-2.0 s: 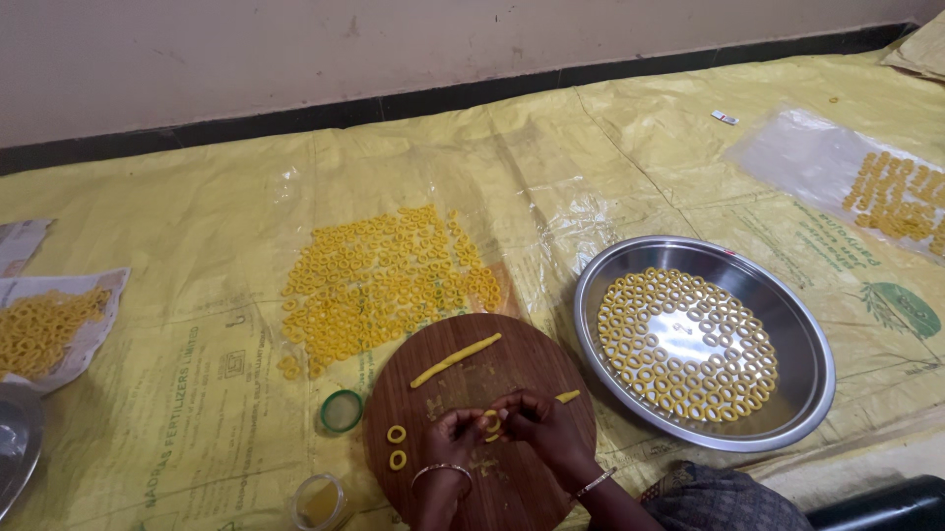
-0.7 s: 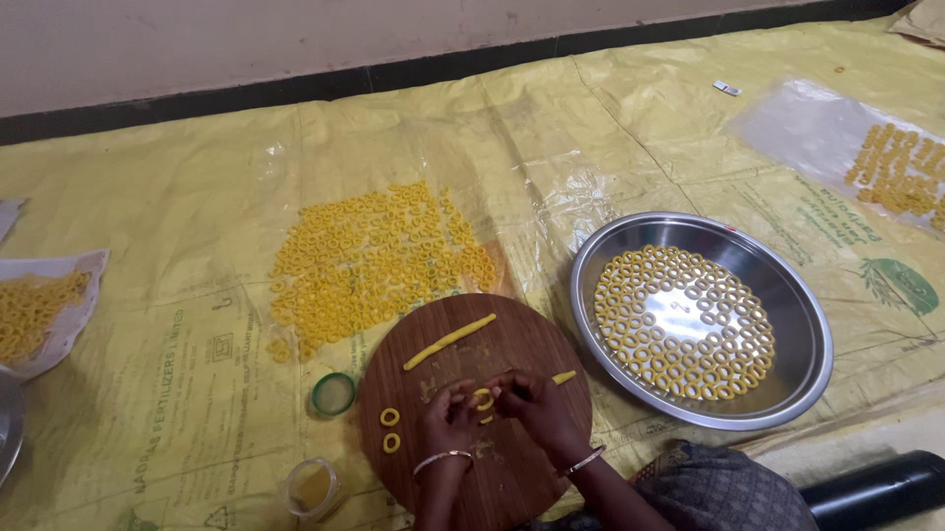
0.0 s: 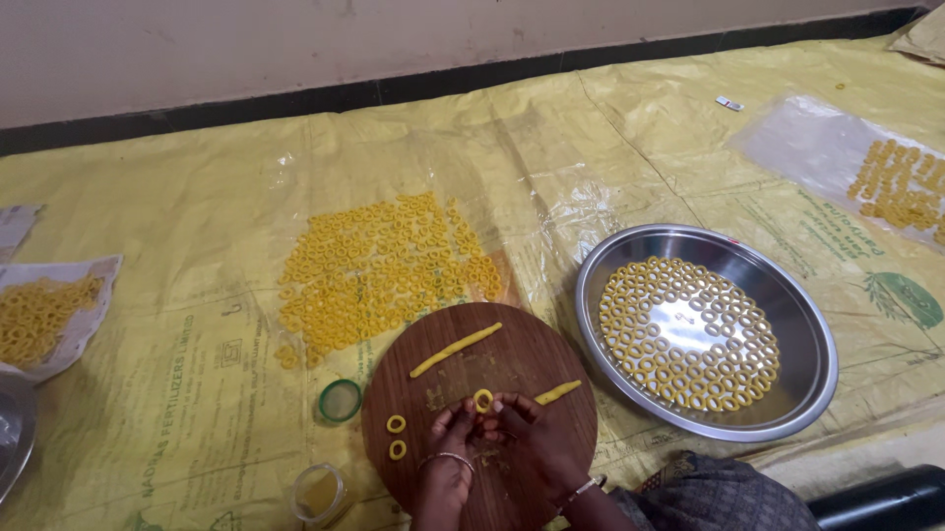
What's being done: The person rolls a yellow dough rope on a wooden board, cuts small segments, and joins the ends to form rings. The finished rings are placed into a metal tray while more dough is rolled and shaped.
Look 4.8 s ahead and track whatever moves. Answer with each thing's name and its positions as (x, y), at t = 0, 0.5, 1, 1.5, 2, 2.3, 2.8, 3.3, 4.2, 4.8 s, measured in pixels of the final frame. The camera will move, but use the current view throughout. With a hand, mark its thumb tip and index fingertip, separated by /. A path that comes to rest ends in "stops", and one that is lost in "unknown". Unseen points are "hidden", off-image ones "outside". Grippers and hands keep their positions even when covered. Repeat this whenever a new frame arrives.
yellow dough rope: (542, 398) (542, 398) (542, 398) (542, 398) (542, 398) (542, 398) (542, 398) (542, 398) (520, 411) (516, 407)
yellow dough ring: (483, 401) (484, 398) (481, 394) (478, 400) (462, 394) (446, 393) (388, 399) stops
left hand: (470, 406)/(477, 402) (476, 407)/(470, 385) (473, 401)/(467, 385) (475, 402)/(467, 389) (456, 400)/(450, 389) (371, 401)/(365, 387) (348, 407)/(343, 395) (347, 413)/(344, 401) (467, 430)/(468, 429) (445, 423)/(436, 404)
right hand: (502, 405)/(492, 401) (502, 399)/(492, 400) (500, 400)/(491, 398) (490, 403)/(488, 404) (477, 394)/(472, 396) (456, 390)/(455, 380) (396, 396)/(398, 393) (419, 393)/(415, 379) (549, 408)/(540, 394) (479, 461)/(471, 418)

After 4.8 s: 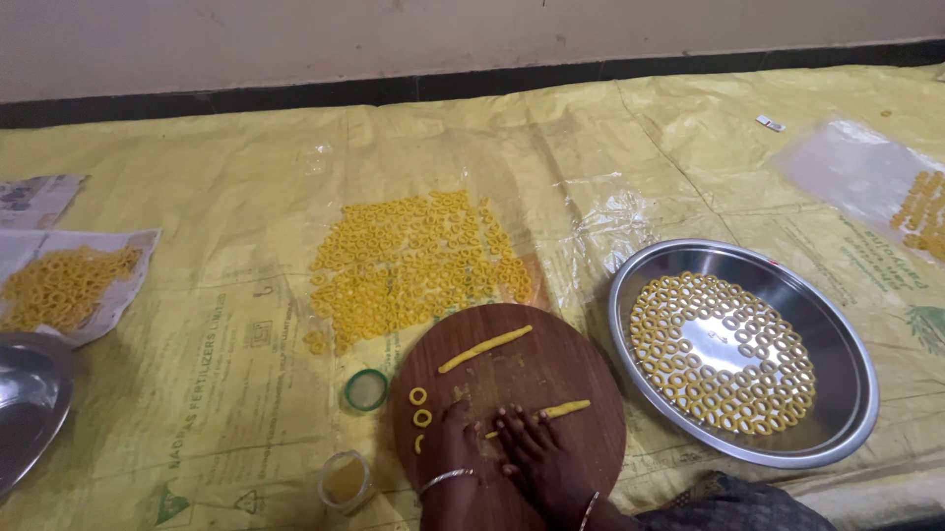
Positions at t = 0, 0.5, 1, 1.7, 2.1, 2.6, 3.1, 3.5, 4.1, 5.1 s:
left hand: (472, 425)/(464, 406) (463, 438)/(456, 426) (464, 441)/(462, 431) (477, 440)/(466, 426) (474, 440)/(469, 431) (474, 442)/(469, 436) (477, 443)/(472, 438) (482, 442)/(475, 440) stops
right hand: (503, 467)/(498, 423) (504, 470)/(501, 425) (508, 456)/(504, 411) (512, 474)/(512, 427) (517, 439)/(507, 403) (507, 464)/(499, 422) (508, 433)/(502, 393) (516, 457)/(510, 416) (514, 448)/(514, 404) (522, 459)/(526, 413)

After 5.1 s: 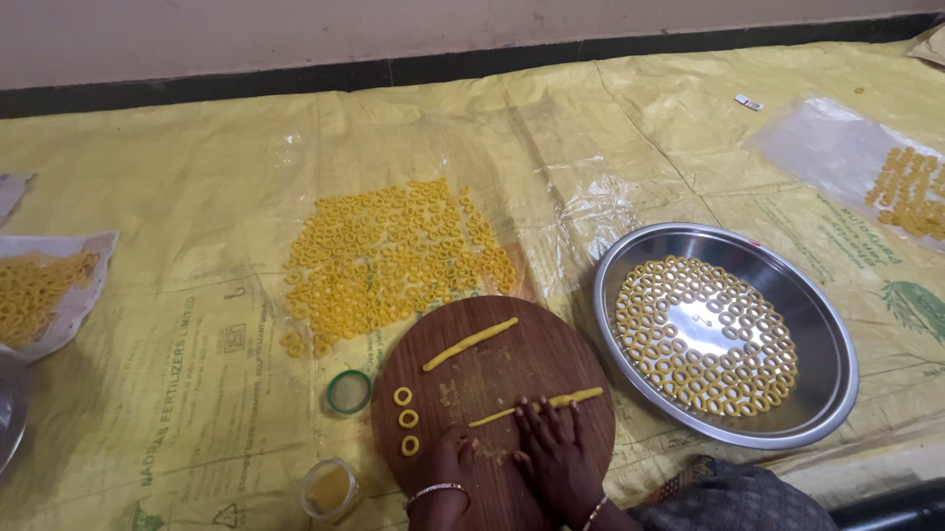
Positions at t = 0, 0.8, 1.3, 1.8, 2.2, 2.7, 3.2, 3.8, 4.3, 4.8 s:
yellow dough rope: (539, 404) (538, 386) (538, 389) (539, 389) (540, 400) (533, 386) (533, 389) (519, 396) (524, 394) (541, 385)
left hand: (476, 441)/(469, 439) (473, 442)/(468, 437) (472, 447)/(465, 438) (471, 449)/(464, 441) (473, 447)/(468, 441) (485, 413)/(483, 398) (492, 409)/(487, 400) (483, 417)/(475, 418) (481, 410)/(475, 413) (483, 409)/(473, 412)
right hand: (516, 450)/(519, 403) (520, 410)/(522, 370) (522, 408)/(525, 368) (525, 412)/(528, 373) (534, 434)/(535, 392) (577, 394)/(569, 368) (559, 391)/(550, 371) (499, 457)/(503, 444) (520, 428)/(511, 421) (513, 415)/(508, 411)

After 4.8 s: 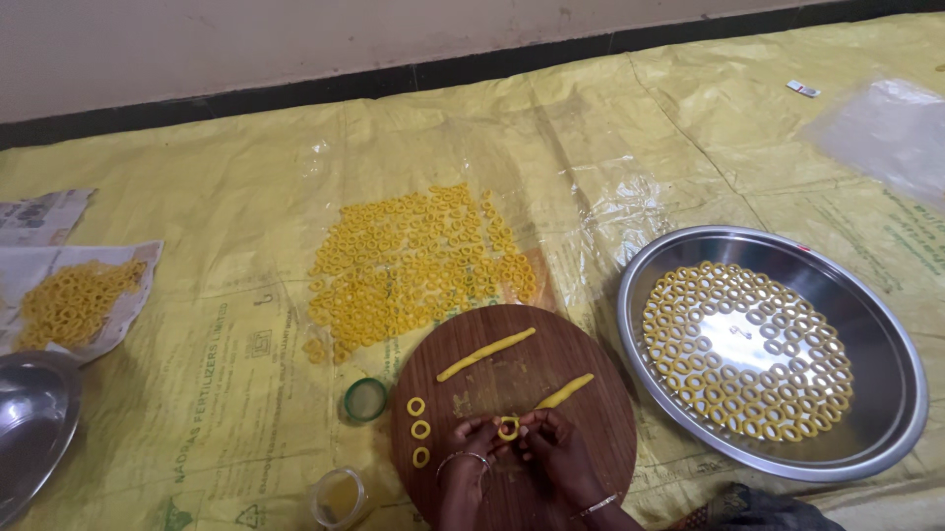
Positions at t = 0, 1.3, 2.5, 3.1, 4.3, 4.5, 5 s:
yellow dough ring: (508, 428) (505, 433) (519, 427) (523, 430) (527, 432) stops
left hand: (496, 420)/(487, 423) (501, 430)/(494, 432) (513, 417)/(515, 416) (520, 420)/(520, 421) (524, 426)/(522, 423) (526, 426)/(524, 420) (521, 423)/(519, 403)
right hand: (524, 429)/(520, 424) (511, 438)/(504, 426) (531, 429)/(526, 422) (536, 423)/(527, 419) (538, 422)/(529, 416) (537, 424)/(528, 417) (546, 418)/(533, 415)

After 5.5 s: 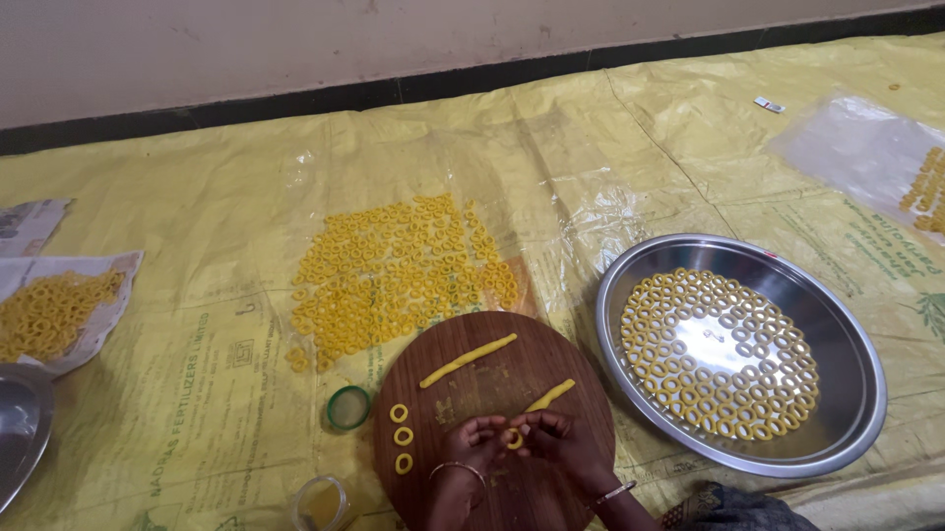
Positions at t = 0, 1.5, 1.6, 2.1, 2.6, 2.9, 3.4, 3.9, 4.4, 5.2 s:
yellow dough rope: (539, 404) (539, 404) (539, 404) (539, 404) (539, 404) (528, 419) (521, 430) (504, 445) (498, 425) (502, 433)
yellow dough ring: (512, 438) (508, 430) (505, 431) (390, 433) (384, 443) stops
left hand: (508, 434)/(502, 423) (502, 430)/(500, 418) (503, 432)/(500, 424) (385, 442)/(377, 428) (379, 449)/(373, 439) (385, 450)/(379, 444) (461, 491)/(458, 486) (431, 455)/(427, 449) (444, 447)/(440, 434) (446, 454)/(444, 449)
right hand: (527, 427)/(514, 425) (524, 427)/(515, 426) (522, 429)/(512, 427) (531, 423)/(523, 415) (528, 429)/(519, 422) (543, 426)/(532, 406) (544, 431)/(532, 409) (532, 447)/(523, 425) (477, 459)/(472, 412) (486, 470)/(482, 424)

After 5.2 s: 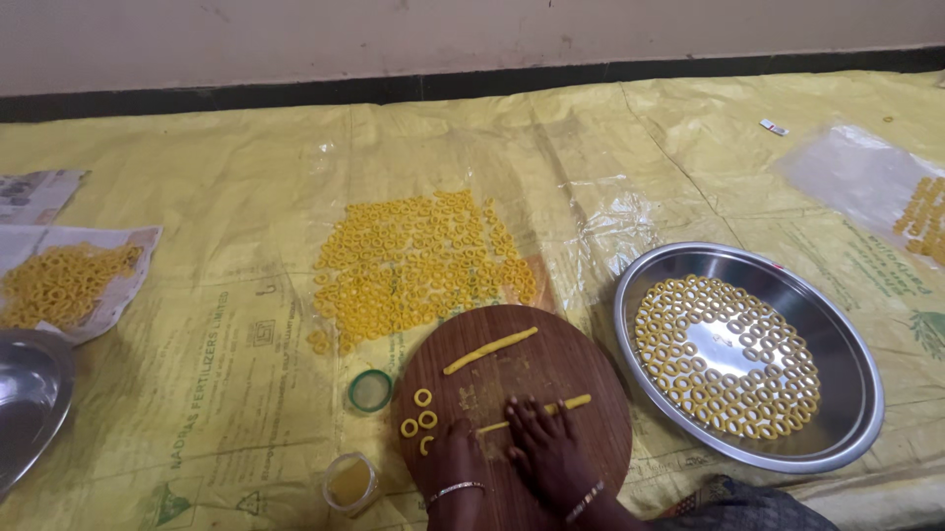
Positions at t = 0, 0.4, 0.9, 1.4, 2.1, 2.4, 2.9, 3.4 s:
left hand: (475, 434)/(472, 429) (473, 436)/(471, 429) (480, 436)/(473, 437) (476, 437)/(472, 437) (474, 440)/(470, 440) (469, 441)/(466, 441) (475, 444)/(472, 445) (475, 449)/(472, 449)
right hand: (512, 451)/(509, 407) (510, 433)/(510, 392) (513, 476)/(509, 430) (508, 471)/(500, 429) (515, 465)/(520, 417) (519, 429)/(519, 389) (521, 428)/(522, 388) (527, 428)/(527, 390)

